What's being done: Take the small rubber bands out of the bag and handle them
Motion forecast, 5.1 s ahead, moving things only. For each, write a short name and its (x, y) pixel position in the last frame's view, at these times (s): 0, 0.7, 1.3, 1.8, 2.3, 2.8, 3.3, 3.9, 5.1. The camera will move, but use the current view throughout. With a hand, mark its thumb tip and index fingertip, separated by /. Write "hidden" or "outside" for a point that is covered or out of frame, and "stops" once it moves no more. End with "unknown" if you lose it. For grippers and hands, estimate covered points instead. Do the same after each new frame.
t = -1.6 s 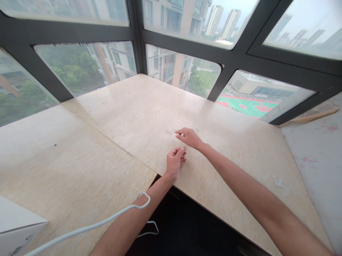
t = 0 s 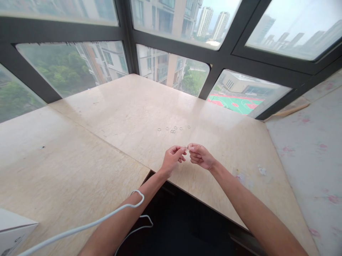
small pale rubber band: (186, 148) (186, 150) (186, 150) (185, 150) (187, 155) (201, 166) (234, 185) (255, 192) (260, 194)
small thin rubber band: (188, 148) (187, 151) (188, 150) (188, 151) (189, 156) (205, 166) (239, 187) (262, 196) (269, 198)
left hand: (186, 148)/(185, 152) (187, 151)/(186, 154) (187, 150)/(186, 153) (184, 150)/(185, 152) (190, 155)/(189, 158) (203, 167)/(202, 168) (239, 190)/(232, 189) (259, 193)/(253, 198) (266, 196)/(255, 198)
right hand: (190, 149)/(190, 150) (189, 152)/(190, 154) (189, 151)/(190, 154) (190, 151)/(190, 153) (189, 156)/(187, 157) (203, 166)/(200, 167) (235, 188)/(229, 187) (261, 196)/(250, 192) (265, 198)/(260, 200)

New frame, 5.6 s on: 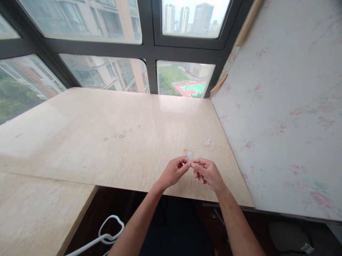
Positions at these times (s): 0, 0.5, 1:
small pale rubber band: (184, 160) (178, 153) (178, 145)
small thin rubber band: (191, 163) (193, 161) (195, 150)
left hand: (191, 163)/(189, 169) (193, 161)/(190, 163) (191, 151)/(190, 150)
right hand: (192, 164)/(190, 164) (192, 161)/(195, 162) (194, 150)/(197, 152)

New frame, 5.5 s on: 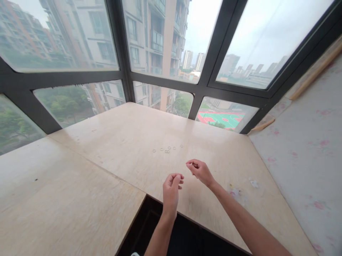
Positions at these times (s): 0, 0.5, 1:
small pale rubber band: (170, 183) (147, 153) (152, 150)
left hand: (179, 174)/(182, 177) (155, 155)/(152, 149) (159, 152)/(161, 149)
right hand: (187, 165)/(187, 166) (181, 156)/(180, 157) (185, 148)/(184, 149)

